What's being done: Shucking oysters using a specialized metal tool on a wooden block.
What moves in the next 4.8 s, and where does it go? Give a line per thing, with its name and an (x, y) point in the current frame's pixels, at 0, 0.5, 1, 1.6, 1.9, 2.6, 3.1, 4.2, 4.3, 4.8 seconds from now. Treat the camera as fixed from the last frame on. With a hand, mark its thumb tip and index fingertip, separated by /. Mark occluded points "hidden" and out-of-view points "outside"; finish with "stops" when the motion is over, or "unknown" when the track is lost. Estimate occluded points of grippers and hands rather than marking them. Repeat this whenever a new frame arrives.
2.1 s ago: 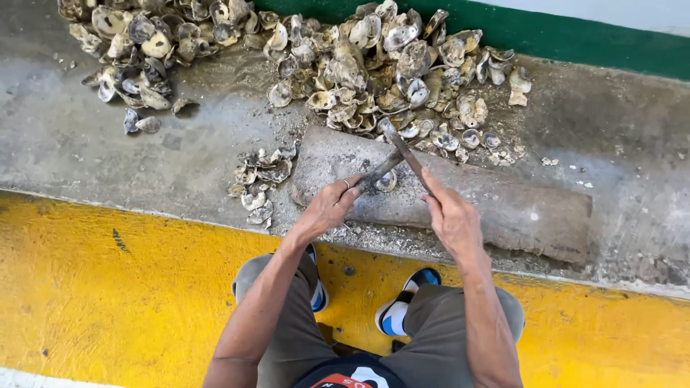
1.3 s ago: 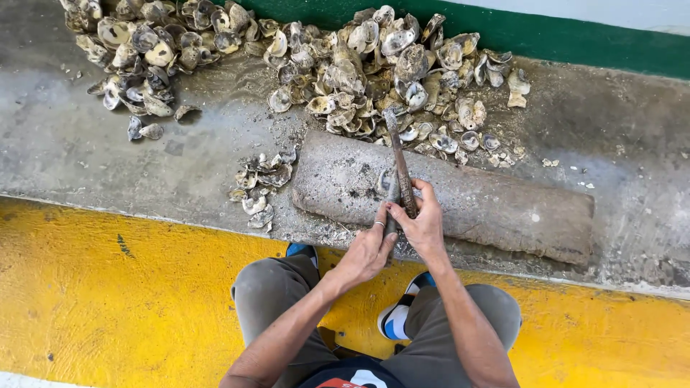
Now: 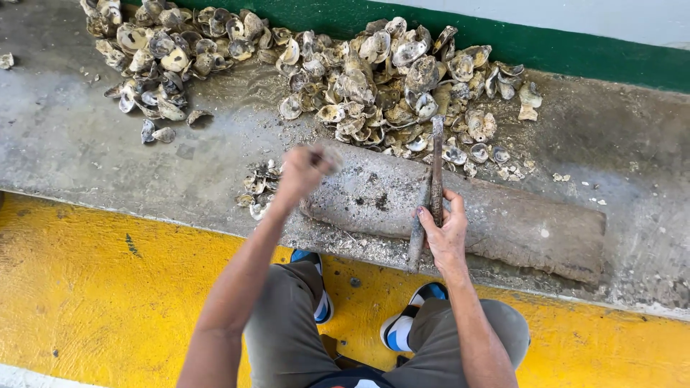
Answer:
metal hammer with rebar handle: (437, 170) (432, 168) (436, 170) (439, 166) (415, 176) (412, 177) (403, 188) (451, 192) (436, 204) (423, 212)
gray metal punch tool: (419, 221) (416, 222) (419, 222) (430, 230) (413, 232) (405, 231) (391, 218) (393, 210) stops
dark-edged white oyster shell: hidden hidden (353, 119) (401, 186) (394, 187) (390, 185) hidden (408, 205) stops
left hand: (329, 158)/(332, 164) (342, 131)/(338, 124) (342, 122)/(339, 113) (389, 181)/(388, 178) (387, 180)/(387, 177) (383, 181)/(390, 174) (392, 234)/(384, 210) (389, 227)/(386, 203) (389, 226)/(386, 202) (383, 231)/(381, 208)
right hand: (419, 210)/(435, 192) (417, 210)/(433, 193) (419, 209)/(435, 192) (427, 217)/(441, 193) (410, 220)/(422, 196) (402, 220)/(417, 197) (411, 230)/(414, 210) (456, 253)/(466, 222) (437, 252)/(449, 227) (433, 253)/(436, 225)

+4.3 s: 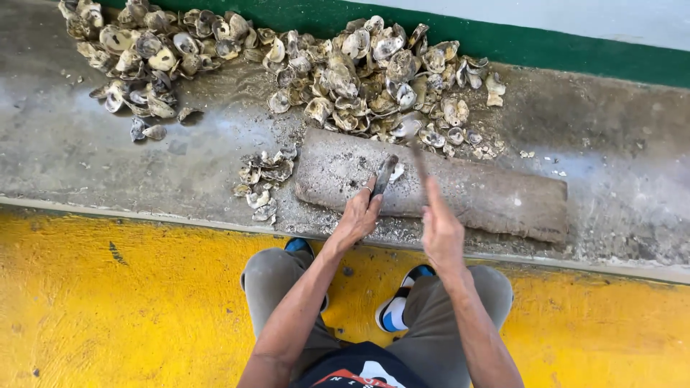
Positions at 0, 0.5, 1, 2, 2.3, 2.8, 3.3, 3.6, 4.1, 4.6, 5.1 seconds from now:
metal hammer with rebar handle: (420, 164) (409, 176) (409, 177) (404, 160) (416, 157) (405, 161) (407, 163) (405, 162) (402, 163) (409, 161) (424, 156)
gray metal punch tool: (382, 181) (380, 179) (382, 184) (402, 208) (407, 206) (401, 208) (402, 211) (400, 208) (400, 208) (403, 207) (411, 202)
dark-edged white oyster shell: (396, 171) (396, 171) (396, 171) (385, 167) (377, 163) (347, 163) (237, 49) stops
cream oval oyster shell: (318, 110) (318, 110) (318, 110) (318, 110) (318, 110) (318, 110) (318, 110) (318, 108) (325, 115) (386, 135) (389, 147)
left hand: (379, 196)/(374, 177) (373, 200)/(369, 182) (379, 193)/(374, 176) (380, 167)/(375, 162) (365, 162)/(363, 159) (332, 158)/(331, 158) (246, 77)/(237, 68) (326, 118)/(311, 108) (314, 125)/(316, 124) (370, 154)/(372, 151) (359, 158)/(371, 160)
right hand: (425, 209)/(434, 182) (420, 212)/(422, 185) (418, 214)/(422, 189) (398, 202)/(410, 175) (406, 199)/(420, 173) (398, 201)/(413, 176) (398, 201)/(414, 177) (397, 201)/(412, 176) (395, 201)/(410, 175) (400, 200)/(414, 177) (409, 195)/(426, 172)

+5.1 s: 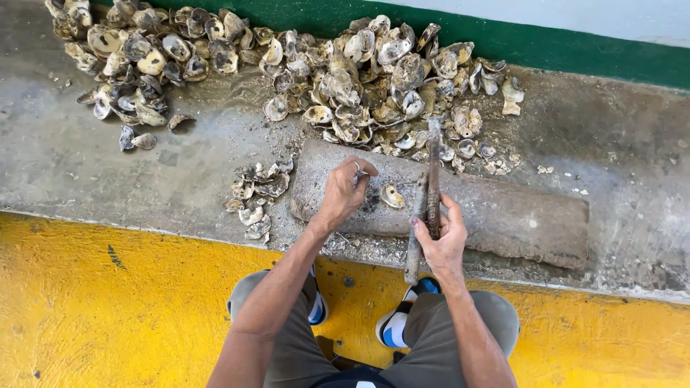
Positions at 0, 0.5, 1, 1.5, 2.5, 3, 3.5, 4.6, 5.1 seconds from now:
metal hammer with rebar handle: (433, 179) (414, 185) (427, 177) (434, 177) (429, 178) (426, 181) (417, 183) (403, 190) (406, 197)
gray metal punch tool: (416, 228) (407, 238) (388, 188) (375, 181) (365, 179) (367, 181) (368, 182) (365, 187) (367, 192)
left hand: (361, 176)/(374, 179) (397, 232)/(400, 225) (373, 214)/(381, 202) (362, 195)/(356, 210) (353, 191)/(349, 203) (355, 194)/(354, 201) (356, 196)/(351, 205) (356, 201)/(352, 208) (357, 212)/(358, 190)
right hand: (415, 221)/(435, 196) (405, 227)/(422, 199) (422, 219)/(433, 198) (428, 217)/(437, 196) (424, 218)/(431, 198) (422, 220)/(429, 199) (414, 222)/(425, 199) (411, 230)/(418, 195) (414, 233)/(419, 196)

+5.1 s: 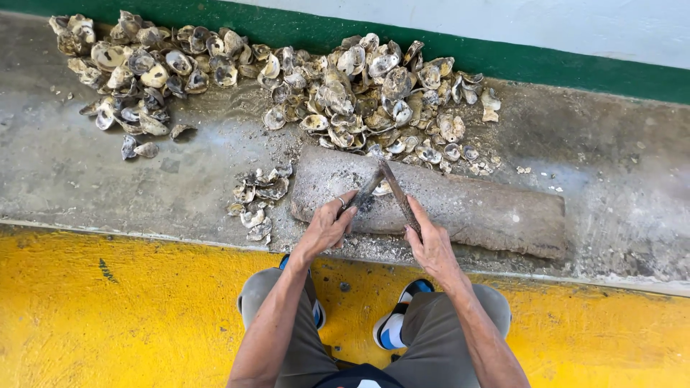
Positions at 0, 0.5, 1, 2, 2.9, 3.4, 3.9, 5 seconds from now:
metal hammer with rebar handle: (399, 196) (395, 184) (391, 197) (391, 176) (393, 175) (405, 169) (400, 175) (397, 176)
gray metal punch tool: (363, 193) (363, 191) (361, 196) (389, 218) (392, 222) stops
cream oval oyster shell: (382, 188) (382, 188) (382, 188) (382, 188) (377, 179) (381, 180) (353, 189) (250, 80)
left hand: (355, 211)/(355, 191) (353, 210)/(354, 192) (351, 209)/(350, 192) (383, 224)/(373, 199) (378, 187)/(375, 174) (366, 180)/(364, 170) (343, 176)/(342, 178) (226, 96)/(205, 75)
right hand: (407, 228)/(411, 194) (406, 224)/(407, 194) (401, 233)/(402, 201) (386, 212)/(400, 186) (390, 217)/(403, 189) (398, 213)/(413, 185) (393, 214)/(408, 188) (393, 215)/(408, 187)

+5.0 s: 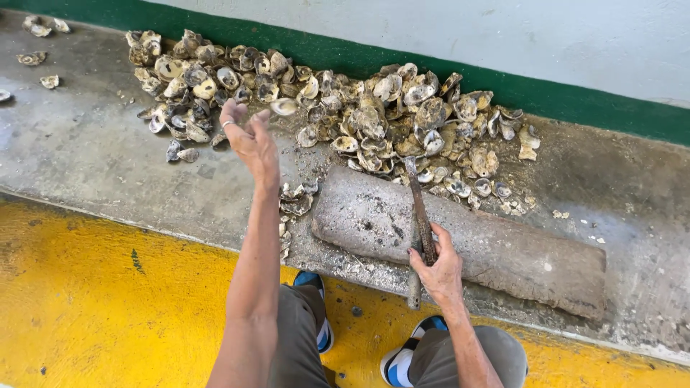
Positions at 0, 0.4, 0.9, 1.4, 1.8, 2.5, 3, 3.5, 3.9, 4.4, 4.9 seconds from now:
metal hammer with rebar handle: (420, 210) (419, 211) (435, 205) (459, 206) (438, 207) (452, 202) (446, 203) (424, 209) (413, 216) (415, 214) (417, 229)
gray metal punch tool: (415, 257) (416, 260) (423, 253) (438, 253) (422, 237) (380, 224) (380, 224) (385, 218) stops
ridged yellowish-white oyster shell: (344, 144) (347, 143) (367, 157) (409, 214) stops
left hand: (260, 119)/(243, 99) (338, 163)/(347, 158) (360, 179)/(371, 164) (404, 244)/(406, 238) (422, 275)/(412, 240) (365, 244)/(365, 227) (364, 246)/(364, 226) (368, 238)/(368, 219) stops
right hand: (412, 251)/(431, 224) (411, 252)/(429, 225) (422, 246)/(439, 222) (439, 247)/(457, 226) (426, 247)/(441, 226) (441, 242)/(451, 224) (436, 244)/(446, 225) (426, 250)/(439, 224) (421, 252)/(429, 221) (428, 256)/(432, 222) (423, 254)/(424, 232)

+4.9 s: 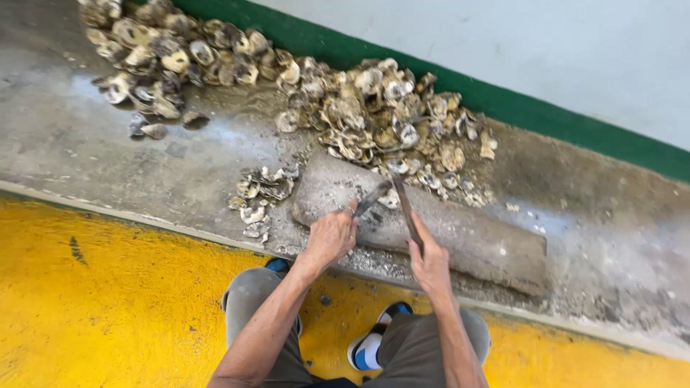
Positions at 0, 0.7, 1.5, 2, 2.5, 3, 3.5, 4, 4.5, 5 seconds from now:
metal hammer with rebar handle: (406, 209) (437, 185) (405, 197) (399, 196) (417, 175) (396, 192) (401, 193) (395, 198) (423, 191) (416, 189)
gray metal punch tool: (370, 199) (369, 199) (372, 199) (375, 199) (375, 195) (371, 208) (390, 228) (389, 234) (406, 229) (402, 232)
ridged yellowish-white oyster shell: (389, 198) (389, 198) (389, 198) (389, 198) (389, 198) (389, 198) (389, 201) (388, 203) (388, 206) (374, 223)
left hand: (355, 219)/(353, 199) (355, 216)/(354, 200) (357, 218)/(356, 200) (363, 220)/(359, 197) (360, 215)/(355, 193) (368, 232)/(361, 214) (375, 229)/(374, 211) (373, 205)/(372, 193) (378, 202)/(375, 192) (369, 210)/(368, 207)
right hand: (409, 234)/(416, 211) (435, 229)/(450, 200) (412, 231)/(418, 202) (402, 228)/(409, 201) (418, 216)/(430, 190) (396, 225)/(398, 213) (390, 229)/(401, 215) (383, 238)/(395, 217) (403, 230)/(417, 213) (397, 230)/(409, 216)

